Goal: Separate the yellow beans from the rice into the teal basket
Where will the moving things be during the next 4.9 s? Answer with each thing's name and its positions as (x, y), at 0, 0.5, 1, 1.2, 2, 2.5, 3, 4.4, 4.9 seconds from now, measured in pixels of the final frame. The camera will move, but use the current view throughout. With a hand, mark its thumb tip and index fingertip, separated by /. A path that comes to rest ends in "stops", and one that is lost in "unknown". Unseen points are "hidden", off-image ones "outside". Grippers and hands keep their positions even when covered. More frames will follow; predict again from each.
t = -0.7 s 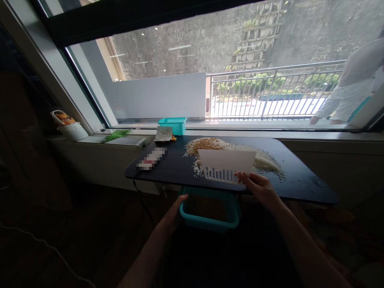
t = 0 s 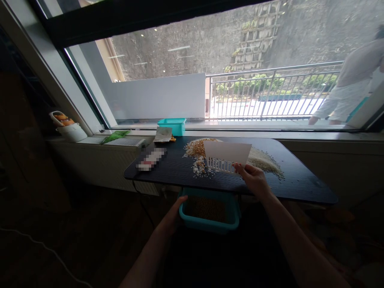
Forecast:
white slotted plastic scraper: (227, 157) (223, 157) (222, 157) (220, 157) (221, 160) (217, 161) (215, 164) hidden hidden
right hand: (235, 164)/(234, 169) (232, 163)/(232, 170) (234, 164)/(233, 172) (231, 163)/(229, 169) (232, 167)/(231, 174) (230, 167)/(230, 175) (226, 171)/(228, 179) unknown

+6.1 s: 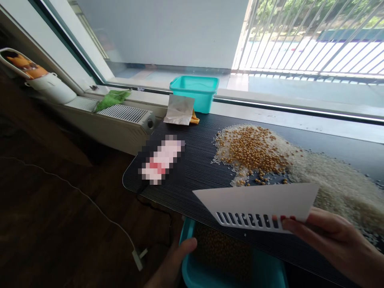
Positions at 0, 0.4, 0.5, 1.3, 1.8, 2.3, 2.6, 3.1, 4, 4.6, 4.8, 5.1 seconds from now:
white slotted plastic scraper: (258, 206) (303, 194) (315, 190) (316, 200) (312, 213) (309, 211) (302, 211) (309, 228) (274, 231) (325, 223) (335, 225) (357, 201)
teal basket with beans: (231, 260) (247, 270) (252, 273) (233, 258) (235, 257) (236, 259) (236, 258) (232, 253) (230, 255) (235, 251) (236, 249) (236, 241)
left hand: (191, 237)/(198, 217) (202, 240)/(210, 224) (209, 241)/(216, 226) (203, 239)/(210, 225) (203, 238)/(212, 223) (203, 241)/(211, 224) (204, 240)/(214, 226) (201, 236)/(210, 222) (199, 235)/(208, 221) (204, 232)/(213, 219) (206, 231)/(215, 219) (211, 223)/(216, 216)

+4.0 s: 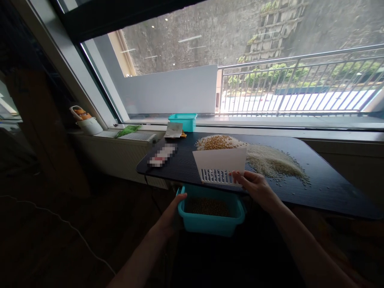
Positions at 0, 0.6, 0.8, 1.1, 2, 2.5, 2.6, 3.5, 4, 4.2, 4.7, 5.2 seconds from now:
white slotted plastic scraper: (220, 166) (246, 162) (251, 163) (265, 155) (244, 158) (254, 160) (255, 161) (251, 160) (248, 163) (248, 162) (246, 164) (241, 166)
teal basket with beans: (211, 210) (214, 209) (215, 208) (217, 210) (228, 218) (226, 216) (225, 217) (222, 215) (221, 214) (222, 215) (221, 214) (219, 213)
left hand: (187, 192)/(195, 194) (190, 193)/(199, 193) (192, 193)/(200, 194) (197, 195)/(203, 196) (203, 197)/(209, 199) (200, 198)/(206, 199) (200, 198)/(205, 199) (198, 198)/(204, 198) (198, 197)/(204, 198) (197, 197)/(204, 198) (197, 197)/(203, 198) (194, 196)/(200, 197)
right hand: (234, 172)/(236, 183) (240, 179)/(239, 181) (247, 175)/(246, 184) (267, 166)/(267, 174) (252, 169)/(252, 174) (260, 172)/(260, 180) (261, 171)/(260, 179) (257, 168)/(257, 176) (255, 170)/(254, 178) (256, 170)/(254, 177) (254, 172)/(252, 178) (250, 173)/(250, 181)

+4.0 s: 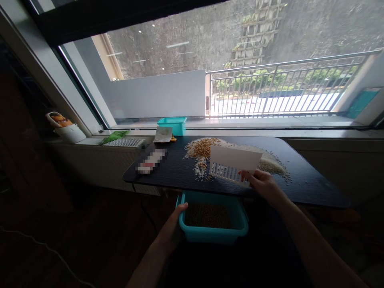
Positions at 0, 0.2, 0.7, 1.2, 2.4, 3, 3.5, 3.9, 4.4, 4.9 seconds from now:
white slotted plastic scraper: (235, 164) (235, 163) (232, 166) (228, 168) (227, 169) (245, 158) (241, 159) (229, 169) (222, 179) (225, 156)
left hand: (188, 202)/(195, 203) (187, 202)/(195, 203) (187, 202)/(194, 203) (184, 202)/(191, 201) (184, 201)/(191, 201) (187, 200)/(192, 200) (187, 201)/(193, 201) (185, 201)/(192, 202) (181, 200)/(188, 201) (180, 201)/(189, 201)
right hand: (241, 171)/(241, 178) (242, 171)/(241, 177) (240, 173)/(239, 179) (237, 174)/(238, 181) (227, 182)/(227, 188) (247, 169)/(248, 175) (244, 171)/(245, 176) (236, 179)/(236, 184) (232, 191)/(230, 194) (230, 167)/(231, 173)

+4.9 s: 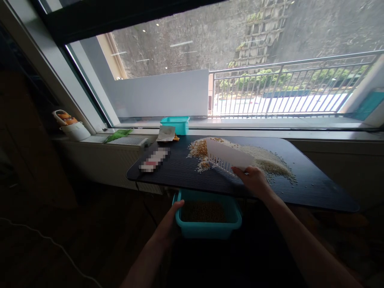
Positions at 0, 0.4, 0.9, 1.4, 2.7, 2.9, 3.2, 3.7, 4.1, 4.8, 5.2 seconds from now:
white slotted plastic scraper: (228, 157) (226, 159) (223, 161) (223, 162) (221, 159) (221, 163) (224, 163) (226, 174) (234, 158) (220, 158) (219, 164)
right hand: (233, 168)/(234, 173) (234, 170)/(235, 175) (231, 170)/(232, 175) (232, 173)/(233, 178) (230, 168)/(234, 175) (230, 170)/(235, 178) (232, 172)/(236, 180) (236, 184)/(235, 187) (238, 170)/(239, 176) (228, 166)/(228, 170) (227, 170)/(229, 175)

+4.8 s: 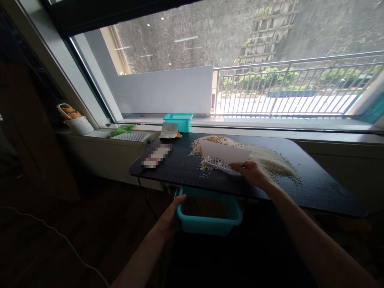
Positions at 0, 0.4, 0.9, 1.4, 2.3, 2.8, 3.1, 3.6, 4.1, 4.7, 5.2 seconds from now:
white slotted plastic scraper: (223, 157) (222, 163) (228, 165) (225, 163) (224, 166) (222, 174) (220, 171) (230, 162) (223, 162) (221, 165) (216, 168)
teal basket with beans: (209, 211) (209, 212) (209, 211) (209, 211) (209, 212) (209, 211) (209, 211) (208, 211) (208, 210) (207, 210) (201, 208)
right hand: (231, 165)/(231, 169) (231, 169)/(232, 175) (238, 175)/(241, 181) (234, 171)/(240, 180) (233, 175)/(239, 182) (234, 183)/(235, 187) (229, 182)/(229, 187) (237, 174)/(237, 179) (231, 173)/(231, 177) (230, 176)/(231, 182) (226, 179)/(225, 183)

